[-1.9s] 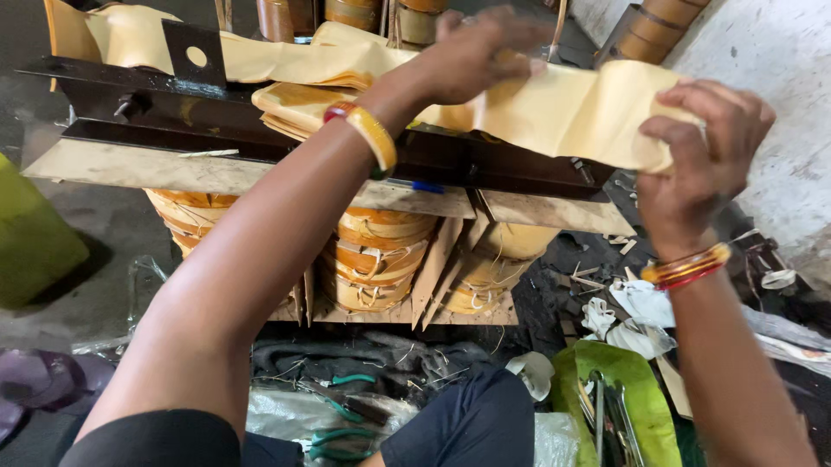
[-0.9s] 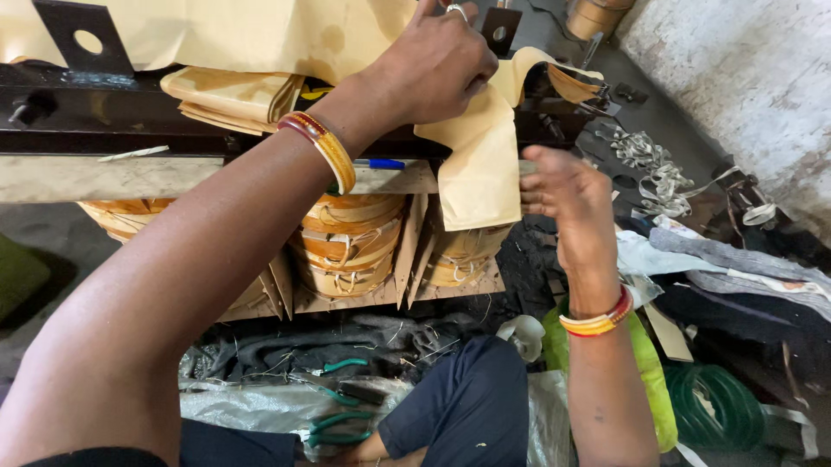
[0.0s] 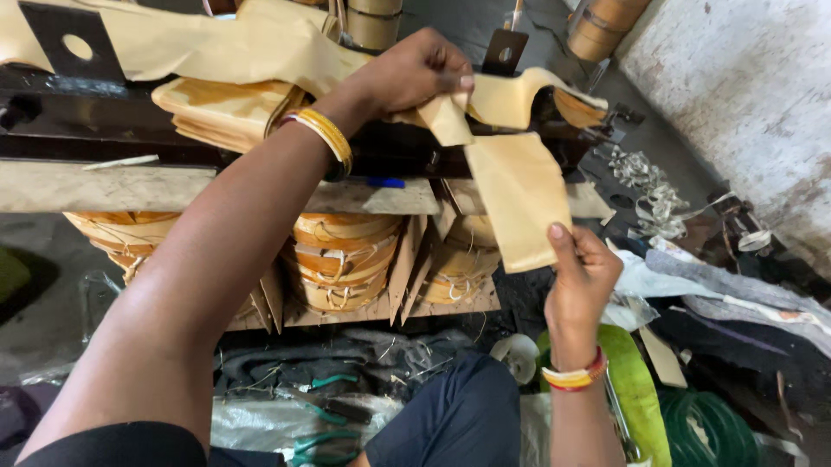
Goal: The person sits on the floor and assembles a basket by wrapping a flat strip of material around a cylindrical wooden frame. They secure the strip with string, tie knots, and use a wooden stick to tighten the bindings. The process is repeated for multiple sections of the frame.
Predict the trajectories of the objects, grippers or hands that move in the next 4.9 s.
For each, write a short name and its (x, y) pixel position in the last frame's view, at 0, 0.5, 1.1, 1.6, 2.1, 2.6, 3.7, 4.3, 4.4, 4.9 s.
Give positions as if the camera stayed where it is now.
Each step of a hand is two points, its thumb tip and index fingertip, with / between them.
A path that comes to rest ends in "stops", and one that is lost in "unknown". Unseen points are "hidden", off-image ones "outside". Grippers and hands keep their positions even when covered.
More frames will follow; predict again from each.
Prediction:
small piece of tan paper: (519, 201) (518, 354) (498, 412) (508, 415) (509, 418) (497, 423) (499, 426) (497, 421) (494, 422) (530, 423)
long tan paper strip: (318, 58) (488, 137) hidden hidden hidden hidden hidden hidden hidden hidden
right hand: (551, 229)/(548, 230) (543, 355)/(542, 351) (531, 415)/(533, 406) (535, 432)/(529, 424) (547, 425)/(539, 418) (546, 439)/(535, 430) (535, 441)/(533, 434) (541, 437)/(530, 428) (536, 432)/(528, 423) (477, 385)/(488, 356)

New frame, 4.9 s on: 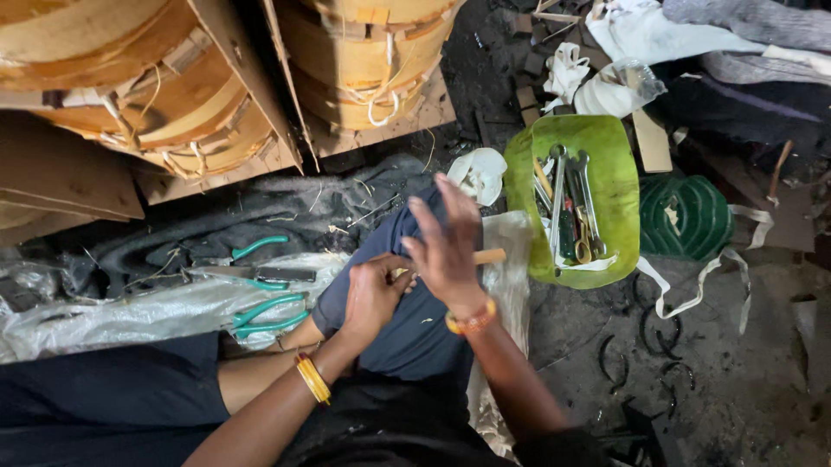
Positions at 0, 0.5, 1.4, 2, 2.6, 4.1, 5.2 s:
small piece of tan paper: (483, 258) (316, 283) (323, 269) (367, 267) (430, 198) (391, 168) (393, 138)
left hand: (411, 272)/(416, 265) (284, 323)/(286, 309) (290, 252)/(297, 251) (364, 216)/(375, 197) (365, 158)/(362, 129) (361, 125)/(345, 109) (361, 138)/(370, 111)
right hand: (409, 235)/(421, 196) (484, 196)/(500, 165) (498, 199)/(486, 176) (412, 228)/(378, 209) (433, 161)/(425, 162) (373, 130)/(362, 124) (385, 121)/(370, 125)

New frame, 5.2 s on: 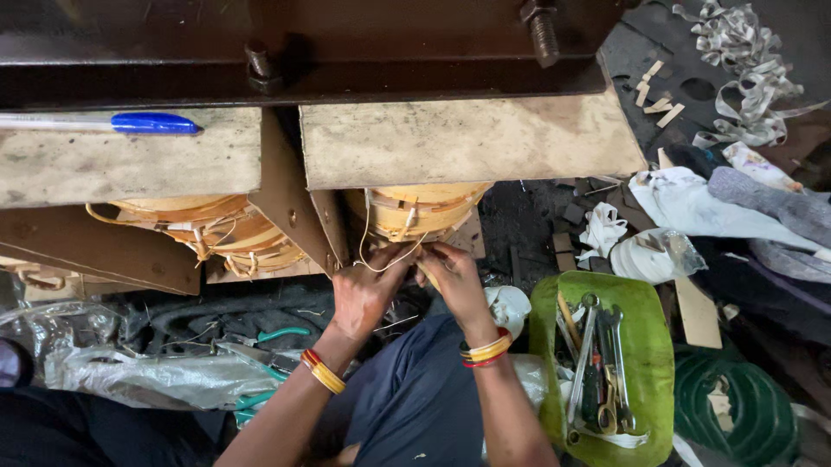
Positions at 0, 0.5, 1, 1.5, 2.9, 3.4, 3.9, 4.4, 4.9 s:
small piece of tan paper: (426, 270) (418, 254) (434, 248) (385, 253) (400, 257) (403, 257) (412, 261) (409, 266) (405, 269)
left hand: (398, 269)/(408, 251) (408, 260)/(403, 256) (409, 271)/(412, 249) (404, 255)/(395, 245) (392, 261)/(388, 250) (401, 255)/(402, 248) (419, 260)/(427, 255) (403, 264)/(414, 263) (414, 267)/(401, 257)
right hand: (422, 255)/(409, 255) (419, 260)/(410, 253) (433, 270)/(437, 269) (427, 251)/(414, 258) (415, 263)/(399, 250) (422, 255)/(404, 247) stops

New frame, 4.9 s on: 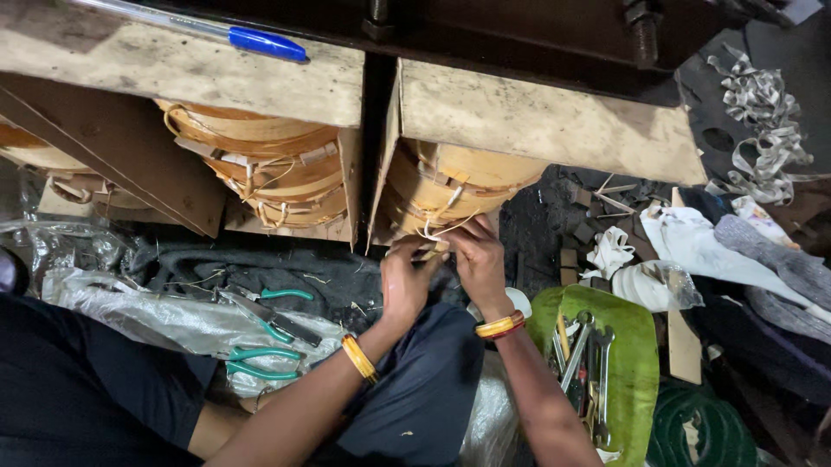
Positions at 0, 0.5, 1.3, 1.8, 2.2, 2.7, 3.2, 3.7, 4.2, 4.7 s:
small piece of tan paper: (432, 252) (448, 277) (433, 237) (433, 244) (433, 243) (434, 251) (438, 270) (437, 243) (426, 238) (435, 241)
left hand: (441, 252)/(428, 240) (453, 272)/(448, 279) (435, 236)/(431, 228) (434, 233)/(427, 231) (433, 245)/(429, 234) (433, 259)/(425, 252) (433, 248)/(435, 255) (432, 236)/(428, 231) (421, 243)/(418, 225) (427, 245)/(425, 232)
right hand: (454, 239)/(439, 227) (458, 243)/(442, 231) (449, 241)/(459, 230) (446, 248)/(444, 229) (447, 244)/(438, 228) (451, 242)/(444, 234) (456, 251)/(444, 239) (447, 243)/(455, 232) (436, 247)/(430, 233) (442, 238)/(431, 236)

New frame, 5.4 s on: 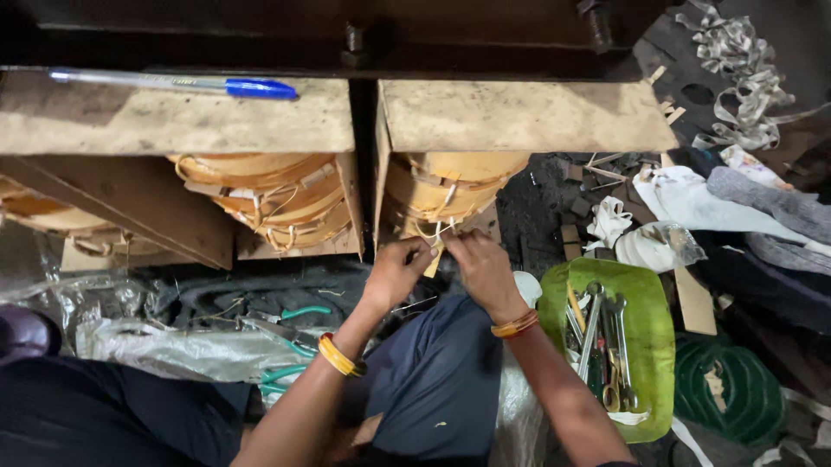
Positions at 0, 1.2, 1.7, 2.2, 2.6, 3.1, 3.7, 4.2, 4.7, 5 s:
small piece of tan paper: (434, 259) (443, 234) (434, 245) (438, 238) (431, 241) (430, 240) (410, 233) (428, 232) (431, 232) (424, 230)
left hand: (434, 250)/(429, 253) (443, 235)/(440, 225) (428, 242)/(429, 235) (435, 238)/(432, 232) (437, 238)/(433, 236) (422, 231)/(428, 234) (413, 227)/(423, 226) (432, 237)/(439, 226) (440, 235)/(433, 227) (437, 237)/(432, 228)
right hand: (454, 251)/(445, 231) (447, 249)/(452, 229) (437, 246)/(429, 238) (483, 282)/(493, 264) (513, 316)/(513, 305) (521, 321)/(516, 301) (426, 239)/(434, 233) (436, 233)/(448, 224) (456, 231)/(464, 219) (439, 276)/(435, 254)

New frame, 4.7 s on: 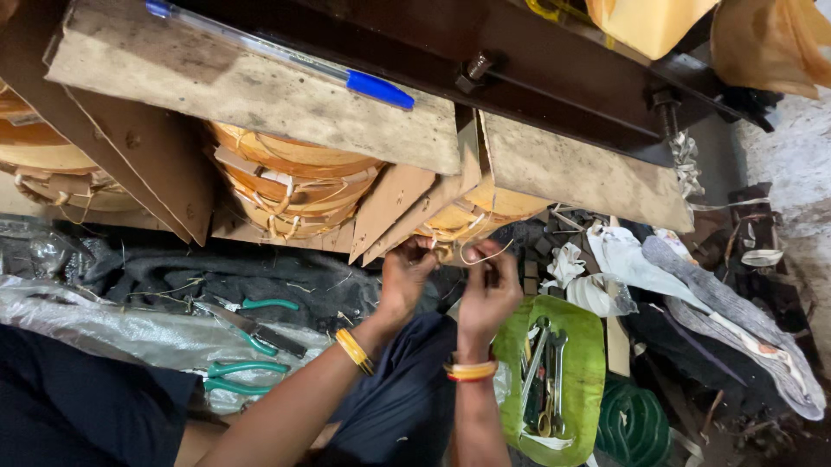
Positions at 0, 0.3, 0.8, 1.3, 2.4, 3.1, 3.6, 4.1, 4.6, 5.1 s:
small piece of tan paper: (445, 252) (442, 249) (439, 253) (440, 251) (430, 258) (446, 256) (450, 249) (438, 234) stops
left hand: (439, 254)/(434, 244) (436, 255)/(432, 245) (434, 254)/(431, 245) (431, 252)/(430, 257) (422, 261)/(423, 255) (439, 252)/(430, 245) (447, 265)/(435, 257) (283, 275)/(279, 272) (284, 209)/(289, 205) (282, 227)/(268, 214)
right hand: (466, 255)/(477, 244) (443, 296)/(445, 274) (442, 277)/(447, 252) (437, 262)/(449, 240) (463, 273)/(469, 258) (452, 251)/(453, 247) (453, 263)/(464, 247) (333, 264)/(342, 257) (305, 220)/(307, 211) (292, 234)/(294, 222)

